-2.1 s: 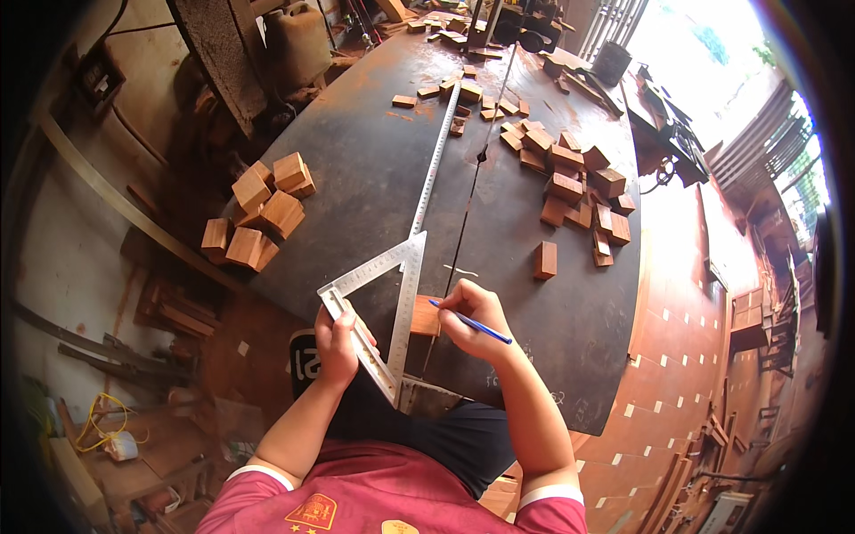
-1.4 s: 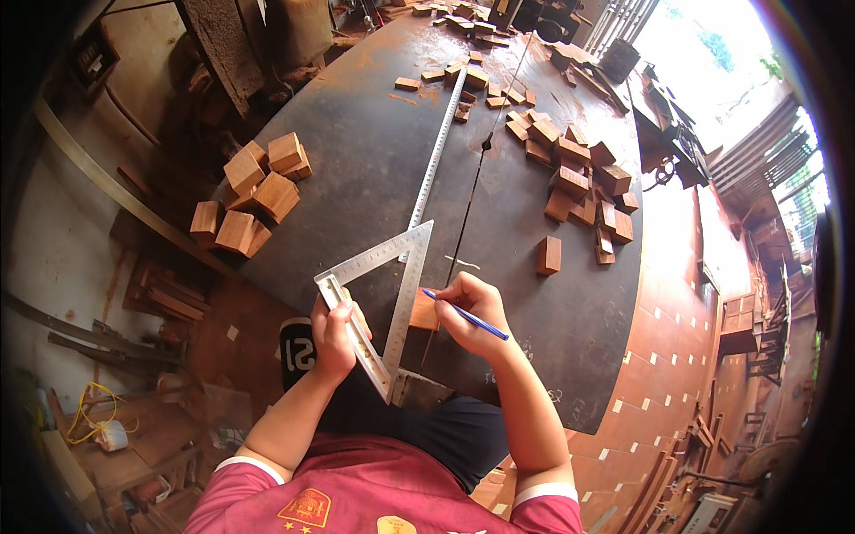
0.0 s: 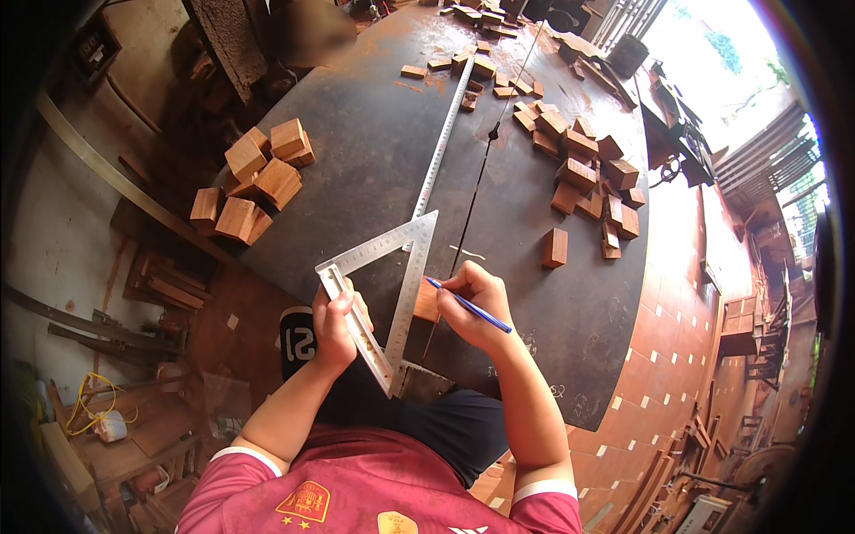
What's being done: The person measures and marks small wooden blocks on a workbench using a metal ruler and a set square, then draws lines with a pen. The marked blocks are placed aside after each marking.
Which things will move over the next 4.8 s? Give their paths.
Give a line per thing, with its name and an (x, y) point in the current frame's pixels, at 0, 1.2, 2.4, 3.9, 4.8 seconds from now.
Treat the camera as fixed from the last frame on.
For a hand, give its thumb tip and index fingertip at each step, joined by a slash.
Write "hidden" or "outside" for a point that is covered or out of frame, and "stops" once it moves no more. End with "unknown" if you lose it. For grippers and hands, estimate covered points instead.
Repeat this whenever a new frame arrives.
blue pen: (469, 306) (467, 305) (488, 309) (486, 296) (484, 301)
left hand: (344, 291)/(352, 294) (348, 291)/(352, 296) (337, 290)/(346, 293) (363, 293)/(368, 297) (363, 291)/(368, 296)
right hand: (441, 290)/(450, 294) (438, 288)/(448, 293) (451, 306)/(460, 308) (456, 284)/(469, 290) (455, 288)/(468, 294)

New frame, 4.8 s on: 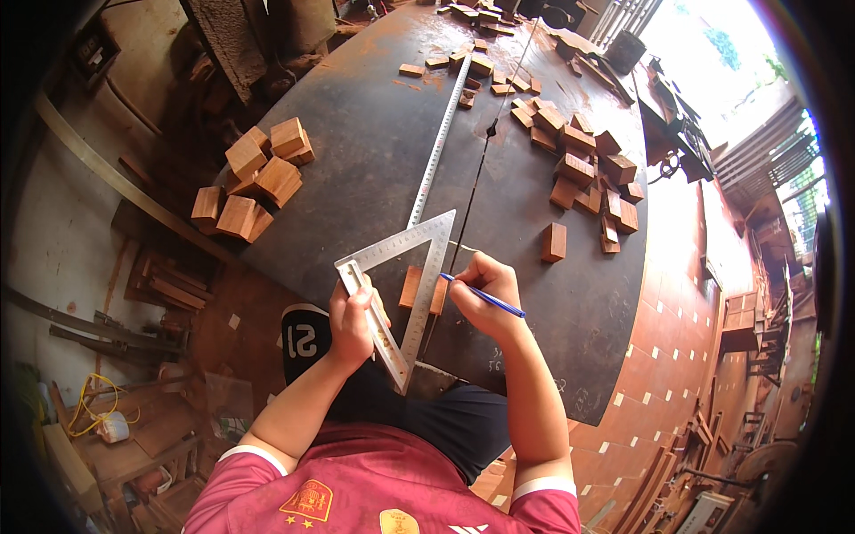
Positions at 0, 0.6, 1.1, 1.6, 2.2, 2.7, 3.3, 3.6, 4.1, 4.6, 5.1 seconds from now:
metal triangular set square: (422, 299) (423, 298) (423, 298) (365, 286) (370, 264) (370, 261) stops
blue pen: (484, 295) (483, 296) (481, 309) (504, 275) (490, 277) (521, 277) (489, 288) (467, 287) (466, 285) (451, 294) (450, 297)
small reddish wooden block: (423, 291) (423, 291) (423, 291) (423, 291) (442, 281) (466, 279) (438, 300) (437, 287) (440, 283) (423, 292) (417, 296)
long metal ruler: (441, 138) (441, 138) (441, 138) (441, 138) (441, 138) (441, 138) (441, 138) (441, 138) (444, 136) (414, 184) (413, 186)
left hand: (364, 286)/(369, 291) (363, 286)/(370, 289) (363, 285)/(370, 291) (299, 277)/(310, 280) (327, 262)/(310, 295) (316, 265)/(299, 284) (436, 317)/(425, 284) (417, 265)/(403, 247) (408, 230)/(392, 230) (376, 293)/(374, 299) (387, 295)/(386, 302)
right hand: (455, 283)/(468, 288) (455, 282)/(468, 289) (447, 312)/(460, 314) (465, 261)/(471, 255) (458, 282)/(461, 261) (480, 256)/(477, 268) (446, 293)/(463, 274) (435, 315)/(453, 262) (442, 312)/(454, 259) (430, 315)/(435, 271) (428, 321)/(431, 276)

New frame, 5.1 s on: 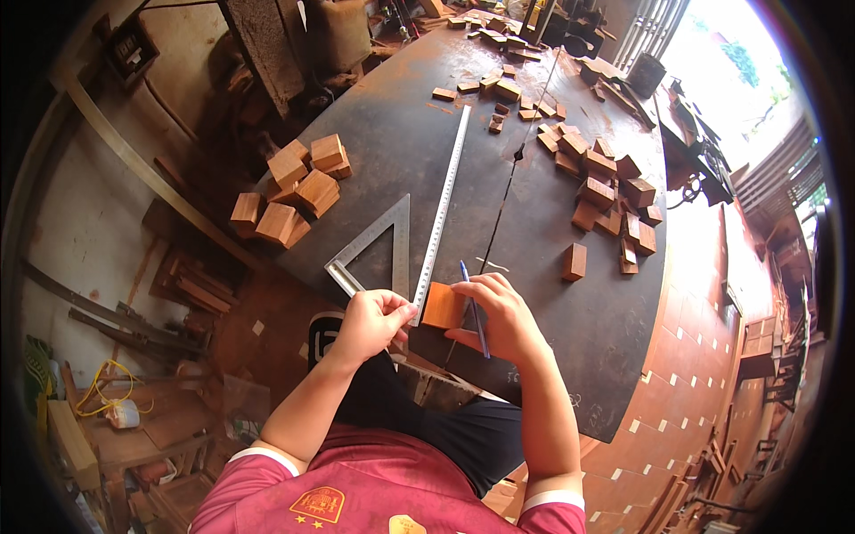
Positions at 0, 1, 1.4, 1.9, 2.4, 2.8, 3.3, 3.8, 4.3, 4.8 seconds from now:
blue pen: (474, 310) (475, 309) (474, 309) (474, 309) (486, 318) (480, 332) (478, 327) stops

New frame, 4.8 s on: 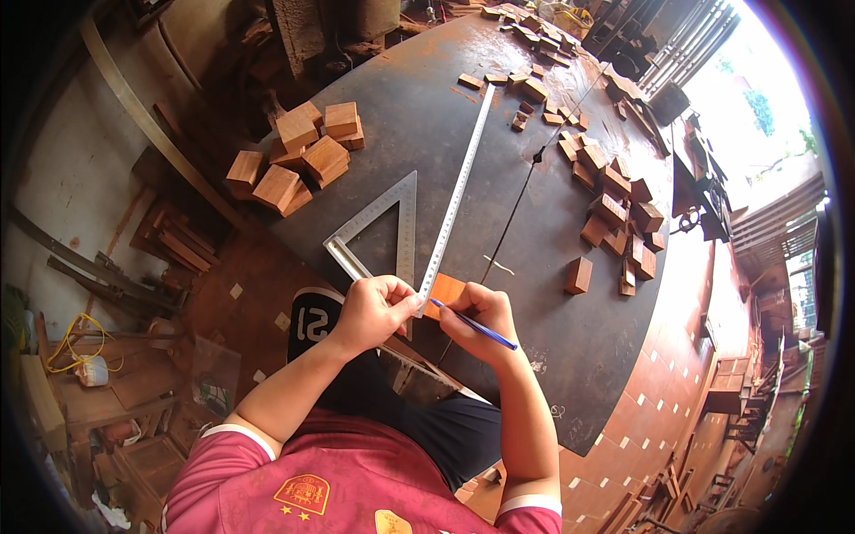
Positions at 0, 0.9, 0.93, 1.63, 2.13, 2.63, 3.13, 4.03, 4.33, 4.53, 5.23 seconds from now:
metal triangular set square: (406, 251) (406, 251) (406, 251) (406, 251) (406, 251) (406, 251) (403, 253) (422, 286) (430, 287) stops
blue pen: (474, 324) (479, 320) (479, 321) (476, 316) (481, 313) (468, 305) (473, 299) (477, 299) (476, 301) (476, 302) (490, 308)
long metal ruler: (460, 188) (462, 190) (462, 191) (462, 188) (462, 187) (471, 140) stops
left hand: (420, 295)/(416, 303) (420, 298)/(417, 306) (419, 299)/(417, 306) (420, 296)/(417, 303) (418, 294)/(416, 301) (434, 218)/(426, 223) (351, 260)/(315, 227) (358, 260)/(361, 255) (370, 262)/(371, 260) stops
right hand: (443, 309)/(460, 318) (450, 299)/(464, 309) (450, 300)/(463, 309) (449, 298)/(463, 308) (454, 289)/(465, 299) (443, 326)/(457, 277) (443, 327)/(465, 268) (448, 315)/(469, 269) (449, 317)/(469, 272) (448, 312)/(470, 272) (471, 291)/(473, 286)

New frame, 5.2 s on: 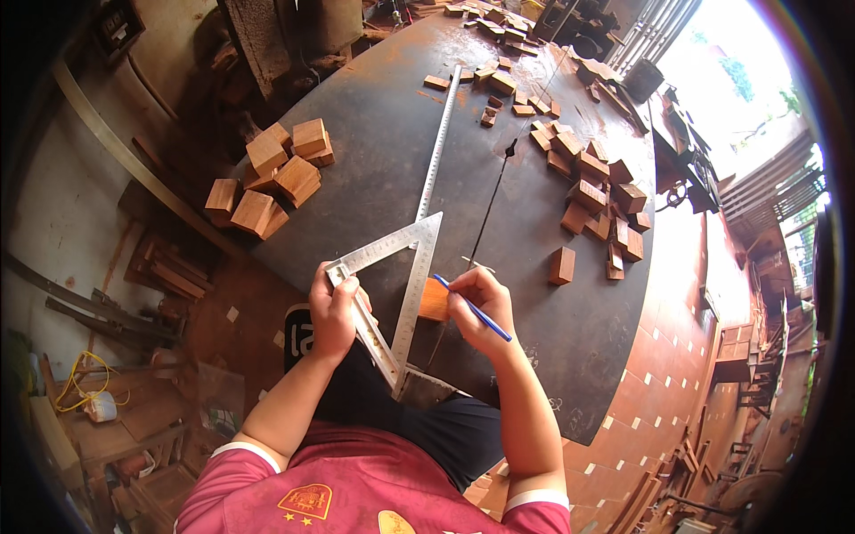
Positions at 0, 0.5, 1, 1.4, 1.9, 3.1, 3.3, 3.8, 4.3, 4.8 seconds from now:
metal triangular set square: (412, 298) (414, 301) (414, 302) (414, 301) (414, 301) (427, 305) stops
left hand: (350, 277)/(350, 275) (352, 279)/(354, 276) (353, 282)/(354, 281) (352, 282)/(355, 281) (352, 279)/(355, 276) (366, 278)/(365, 281) (366, 279)/(364, 283) (363, 279)/(363, 283) (361, 279)/(361, 282) (363, 282)/(364, 289)
right hand: (453, 293)/(454, 289) (449, 292)/(455, 295) (448, 291)/(454, 296) (446, 291)/(453, 295) (444, 300)/(453, 306) (463, 295)/(468, 298) (463, 293)/(468, 297) stops

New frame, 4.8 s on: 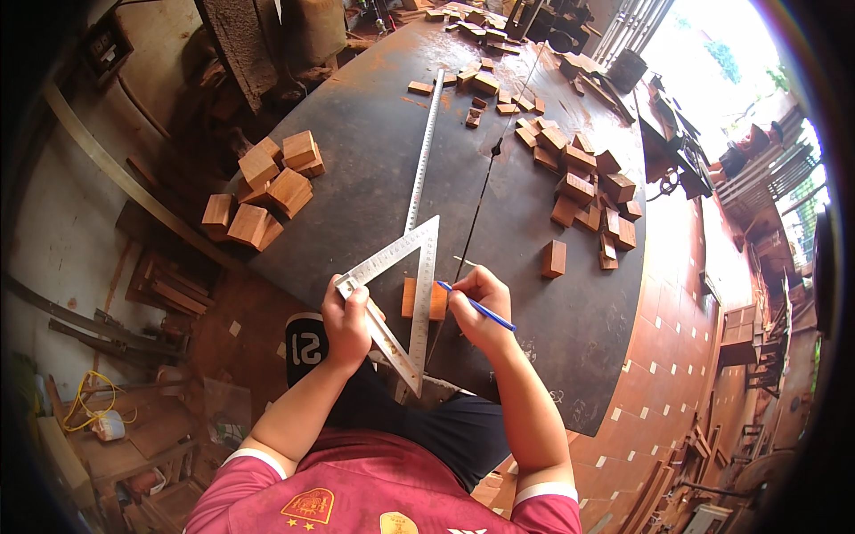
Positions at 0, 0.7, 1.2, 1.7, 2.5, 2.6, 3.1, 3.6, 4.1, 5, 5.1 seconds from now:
metal triangular set square: (422, 303) (425, 304) (425, 303) (390, 297) (369, 251) stops
blue pen: (477, 306) (475, 305) (480, 318) (501, 294) (482, 289) (480, 289) (494, 291) (499, 292) (502, 296) (491, 298) (492, 297)
small reddish wooden block: (425, 299) (425, 299) (425, 299) (425, 299) (425, 299) (425, 299) (429, 299) (430, 309) (318, 238) (246, 199) (240, 203)
left hand: (358, 287)/(360, 294) (357, 288)/(361, 294) (356, 290)/(364, 290) (317, 277)/(324, 285) (343, 283)/(322, 241) (380, 311)/(373, 255) (414, 320)/(418, 257) (412, 295)/(400, 258) (274, 240)/(301, 237) (244, 212)/(226, 207) (239, 214)/(221, 204)
right hand: (453, 291)/(456, 293) (451, 291)/(454, 292) (448, 310)/(461, 317) (475, 279)/(479, 283) (466, 262)/(468, 269) (466, 263)/(469, 269) (475, 262)/(478, 269) (477, 264)/(480, 270) stops

